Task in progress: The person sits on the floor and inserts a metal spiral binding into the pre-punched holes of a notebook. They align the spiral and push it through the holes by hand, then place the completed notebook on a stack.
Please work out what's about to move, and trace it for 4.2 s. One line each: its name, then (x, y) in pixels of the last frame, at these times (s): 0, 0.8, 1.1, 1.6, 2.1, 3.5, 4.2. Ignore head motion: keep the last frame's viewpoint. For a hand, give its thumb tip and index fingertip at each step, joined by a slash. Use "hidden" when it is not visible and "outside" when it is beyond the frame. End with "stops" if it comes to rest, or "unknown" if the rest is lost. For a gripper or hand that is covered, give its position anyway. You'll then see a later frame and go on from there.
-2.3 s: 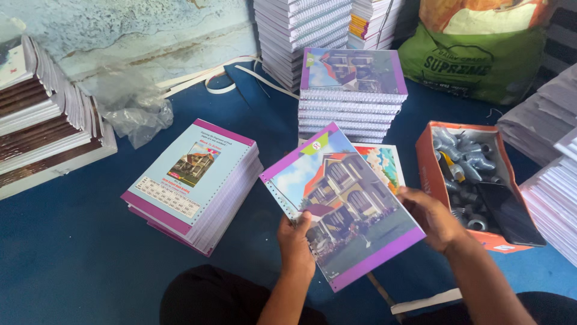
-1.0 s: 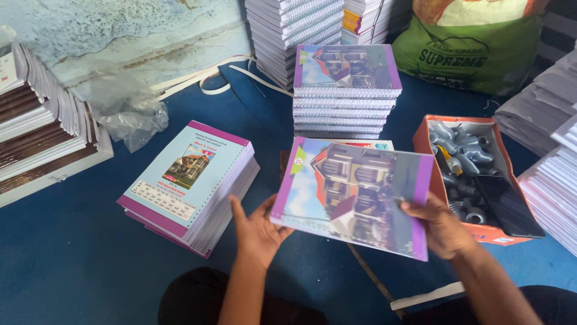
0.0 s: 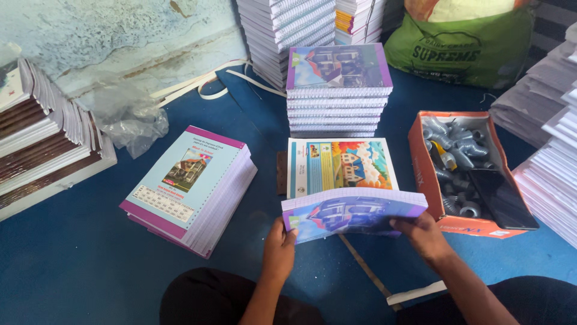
purple notebook with house cover: (352, 214) (352, 213) (354, 215) (352, 212) (352, 212) (349, 174) (348, 175)
left hand: (297, 229)/(296, 217) (302, 225)/(286, 209) (303, 223)/(294, 210) (305, 221)/(295, 207) (303, 221)/(292, 207) (306, 166)/(299, 161) (307, 169)/(302, 161)
right hand: (394, 224)/(390, 213) (400, 221)/(398, 209) (401, 220)/(399, 205) (399, 222)/(395, 206) (396, 219)/(394, 204) (392, 173)/(404, 148) (387, 172)/(395, 161)

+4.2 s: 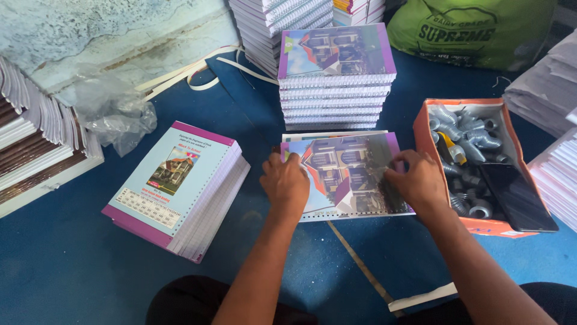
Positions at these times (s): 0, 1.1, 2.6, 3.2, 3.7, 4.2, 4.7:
silvery spiral binding coil: hidden hidden (355, 266) (337, 264) (337, 262) (341, 249) (353, 249)
left hand: (301, 170)/(296, 161) (334, 212)/(334, 196) (355, 269)/(359, 253) (348, 272)/(339, 250) (341, 259)/(343, 246) (345, 266)/(335, 240) (328, 254)/(329, 252)
right hand: (388, 172)/(397, 159) (456, 192)/(461, 179) (364, 252)/(358, 241) (355, 259)/(350, 264) (358, 259)/(349, 251) (365, 249)/(358, 245) (389, 238)/(391, 249)

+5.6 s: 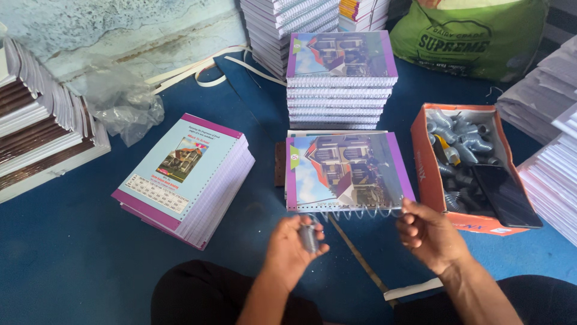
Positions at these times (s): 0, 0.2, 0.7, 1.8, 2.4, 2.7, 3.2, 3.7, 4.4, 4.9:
silvery spiral binding coil: (334, 219) (321, 205) (350, 200) (353, 229) (349, 239) (349, 242) (351, 239) (360, 228) (365, 219) (359, 217)
left hand: (298, 219)/(304, 224) (269, 204)/(273, 211) (227, 204)/(233, 208) (352, 240)/(350, 234) (355, 246)/(348, 236) (358, 251)/(348, 236) (362, 252)/(340, 237) (337, 238)/(336, 231) (330, 239)/(329, 236) (323, 233)/(328, 231)
right hand: (408, 202)/(411, 211) (447, 189)/(450, 198) (523, 195)/(519, 198) (357, 251)/(350, 237) (362, 244)/(358, 230) (364, 241)/(367, 224) (369, 242)/(360, 233) (409, 209)/(401, 214) (437, 196)/(431, 203) (423, 201)/(416, 210)

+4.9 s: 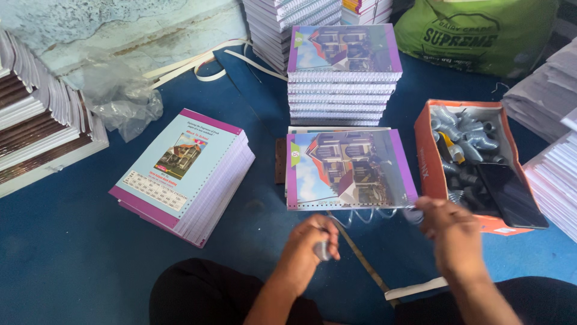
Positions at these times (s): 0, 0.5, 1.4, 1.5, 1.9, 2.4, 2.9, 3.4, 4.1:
silvery spiral binding coil: (363, 217) (358, 235) (363, 242) (370, 238) (378, 227) (378, 212) (379, 202) (378, 222) (364, 229)
left hand: (326, 232)/(331, 230) (367, 251)/(367, 243) (382, 268)/(370, 233) (375, 264)/(360, 228) (351, 241)/(349, 240) (301, 218)/(304, 227) (269, 210)/(271, 217) (359, 243)/(362, 239) (368, 255)/(360, 233)
right hand: (429, 201)/(421, 209) (379, 233)/(377, 224) (377, 233)/(376, 230) (391, 226)/(386, 224) (434, 205)/(422, 206) (467, 195)/(463, 200) (496, 192)/(488, 195) (398, 219)/(398, 213) (377, 234)/(380, 233)

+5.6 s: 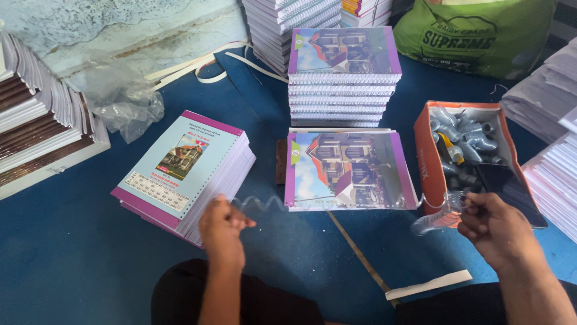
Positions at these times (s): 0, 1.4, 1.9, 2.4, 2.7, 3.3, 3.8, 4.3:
silvery spiral binding coil: (379, 205) (365, 223) (366, 225) (369, 225) (370, 225) (376, 207) (357, 201) (358, 213)
left hand: (223, 197)/(231, 212) (285, 210)/(290, 229) (329, 226)/(332, 237) (334, 234)/(331, 230) (327, 230)/(328, 221) (245, 215)/(258, 190) (151, 210)/(165, 187) (244, 214)/(251, 204)
right hand: (474, 194)/(475, 206) (417, 215)/(407, 221) (393, 216)/(387, 228) (403, 215)/(398, 225) (408, 213)/(403, 223) (469, 198)/(467, 203) (494, 193)/(494, 206) (440, 210)/(431, 209)

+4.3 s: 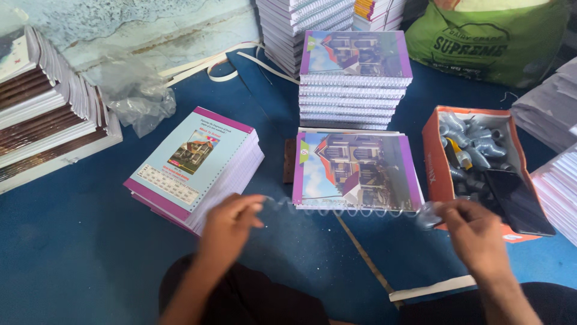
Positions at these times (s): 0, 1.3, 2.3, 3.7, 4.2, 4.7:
silvery spiral binding coil: (365, 211) (358, 242) (344, 251) (286, 225) stops
left hand: (253, 208)/(260, 199) (322, 223)/(330, 215) (322, 265)/(335, 235) (276, 237)/(282, 216) (285, 240)/(288, 220) (289, 233)/(292, 213)
right hand: (446, 211)/(438, 210) (385, 228)/(387, 233) (367, 233)/(363, 233) (304, 236)/(304, 224) (309, 227)/(306, 222) (304, 227)/(301, 228)

